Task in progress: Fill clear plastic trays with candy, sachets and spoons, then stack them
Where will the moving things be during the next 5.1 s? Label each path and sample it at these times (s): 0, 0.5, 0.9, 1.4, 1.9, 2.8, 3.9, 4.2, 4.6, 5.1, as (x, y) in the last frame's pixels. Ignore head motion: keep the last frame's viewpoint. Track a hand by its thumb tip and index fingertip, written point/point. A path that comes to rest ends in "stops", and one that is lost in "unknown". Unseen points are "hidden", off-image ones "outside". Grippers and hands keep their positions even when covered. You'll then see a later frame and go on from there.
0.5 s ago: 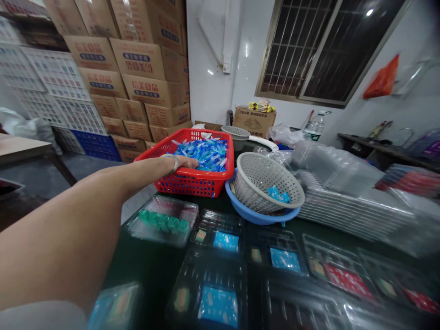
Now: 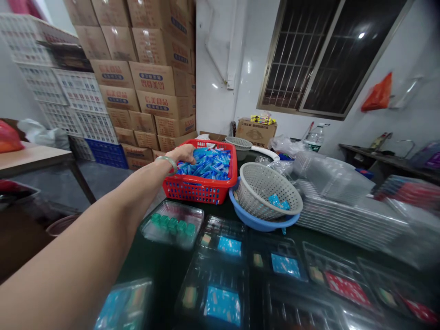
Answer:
bunch of blue pens: (187, 158) (273, 219) (428, 329) outside outside outside outside outside outside outside
left hand: (202, 153)/(200, 154) (292, 222)/(283, 218) outside outside outside outside outside outside outside outside

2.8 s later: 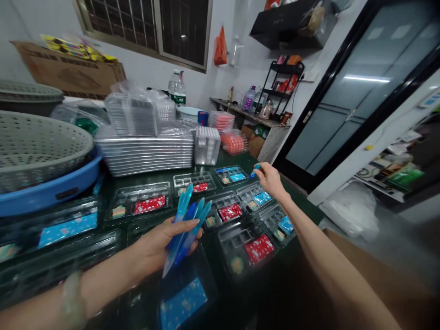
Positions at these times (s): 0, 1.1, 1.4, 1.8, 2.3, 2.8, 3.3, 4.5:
bunch of blue pens: (184, 229) (185, 231) (179, 228) (183, 236) (148, 245) (137, 247) (124, 277) (70, 270)
blue pen: (256, 171) (253, 189) stops
blue pen: hidden (260, 202) (279, 204) (280, 211) stops
blue pen: hidden hidden hidden hidden (204, 228) (211, 202) (210, 209) (210, 209)
blue pen: hidden hidden hidden hidden hidden hidden (165, 244) (194, 182)
left hand: (199, 223)/(197, 223) (204, 228)/(201, 225) (197, 230)/(193, 227) (200, 240)/(197, 242) (171, 243)/(173, 241) (157, 244)/(161, 242) (146, 270)/(153, 276) (94, 275)/(100, 280)
right hand: (257, 169)/(255, 169) (265, 203)/(262, 205) (281, 208)/(278, 207) (257, 213)/(254, 206) (221, 213)/(219, 213) (216, 202)/(213, 197) (140, 261)/(146, 263) (101, 241)/(107, 245)

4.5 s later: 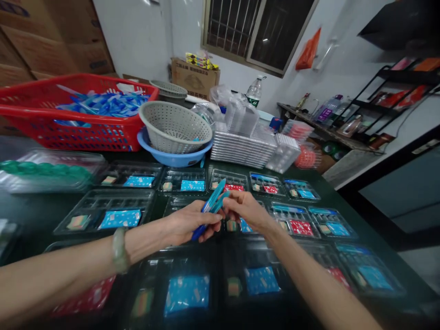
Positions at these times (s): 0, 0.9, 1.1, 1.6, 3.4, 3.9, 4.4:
bunch of blue pens: (211, 208) (166, 195) (166, 196) (224, 208) hidden hidden hidden
blue pen: (219, 203) (233, 169) (233, 175) (228, 177) stops
blue pen: hidden hidden hidden (229, 203) (244, 205) stops
left hand: (224, 218)/(223, 223) (183, 206)/(185, 209) (184, 205)/(186, 209) (227, 228)/(218, 237) unknown
right hand: (225, 198)/(221, 203) (241, 173)/(241, 170) (242, 176)/(241, 173) (238, 193)/(231, 187) unknown

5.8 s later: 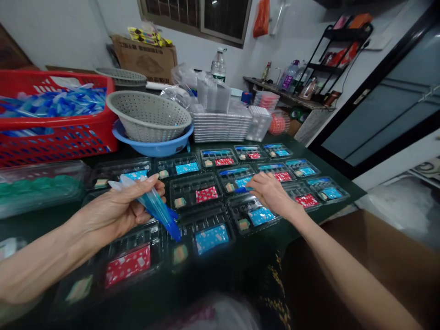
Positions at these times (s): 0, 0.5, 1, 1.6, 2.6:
bunch of blue pens: (151, 202) (192, 213) (118, 225) (140, 234) (108, 227)
blue pen: (243, 190) (253, 198) (253, 198) (253, 198) hidden
blue pen: hidden hidden hidden (161, 244) (190, 183)
left hand: (156, 185)/(159, 181) (195, 190)/(192, 193) (122, 196)/(130, 206) (137, 203)/(148, 215) (109, 209)/(123, 208)
right hand: (250, 189)/(247, 188) (226, 214)/(223, 209) (215, 213)/(211, 210) (163, 250)/(163, 243) (197, 183)/(195, 178)

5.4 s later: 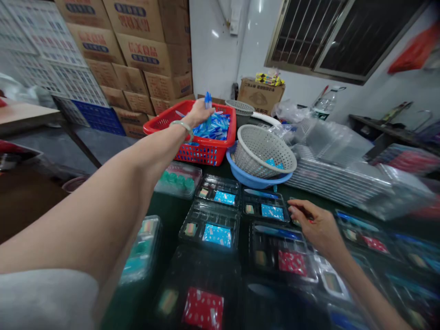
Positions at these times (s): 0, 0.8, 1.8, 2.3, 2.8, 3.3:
bunch of blue pens: hidden (190, 196) (157, 222) (215, 211) (200, 207) (227, 204)
blue pen: hidden (233, 215) (217, 182) (224, 183) stops
blue pen: hidden hidden hidden (232, 216) (223, 217) (273, 224)
right hand: (291, 208)/(287, 204) (255, 219)/(252, 214) (226, 185)/(221, 184) (245, 213)/(237, 208) (238, 211)/(236, 209) (294, 220)/(291, 219)

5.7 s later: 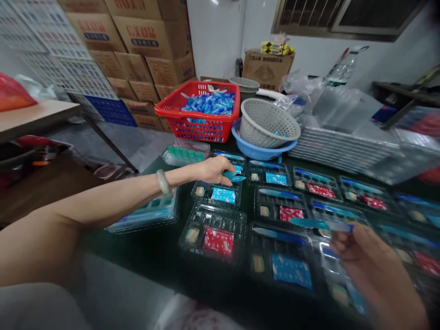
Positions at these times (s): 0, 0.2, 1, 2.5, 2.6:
bunch of blue pens: (232, 176) (226, 173) (210, 222) hidden hidden
blue pen: (321, 225) (326, 233) (308, 244) (218, 216) (218, 216)
left hand: (230, 185)/(230, 181) (225, 183)/(225, 179) (241, 199)/(237, 210) unknown
right hand: (352, 226)/(347, 226) (361, 235)/(355, 236) (335, 244)/(327, 236) (271, 234)/(265, 232) (277, 238)/(271, 233)

